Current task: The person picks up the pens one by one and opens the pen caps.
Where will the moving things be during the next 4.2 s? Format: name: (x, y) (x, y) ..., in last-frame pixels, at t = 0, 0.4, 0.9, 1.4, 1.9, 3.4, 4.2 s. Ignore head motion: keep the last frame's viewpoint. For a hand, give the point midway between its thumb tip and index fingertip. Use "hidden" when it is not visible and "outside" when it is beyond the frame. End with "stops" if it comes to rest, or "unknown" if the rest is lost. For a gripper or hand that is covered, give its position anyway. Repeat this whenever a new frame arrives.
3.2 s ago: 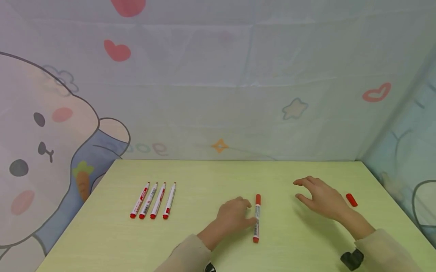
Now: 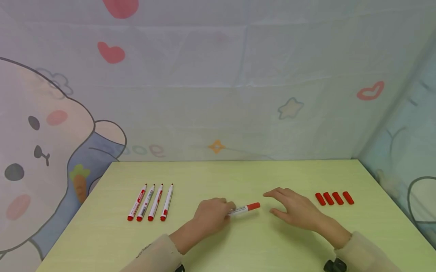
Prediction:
white marker pen with red end: (234, 212) (232, 212) (232, 207) (231, 206) (231, 204) (232, 203) hidden
left hand: (229, 207) (226, 206) (225, 203) (225, 202) stops
right hand: (263, 199) (255, 202) (248, 203) (244, 203) (245, 202) (249, 201) unknown

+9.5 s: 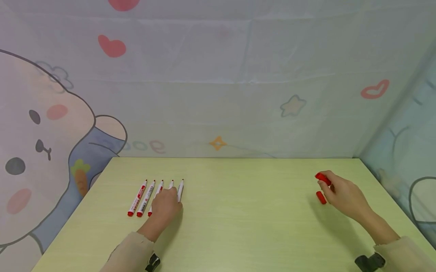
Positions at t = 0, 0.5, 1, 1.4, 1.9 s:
red pen cap: (322, 178) (326, 179) (334, 180) (340, 181) hidden
right hand: (310, 178) (313, 177) (322, 178) (328, 179) unknown

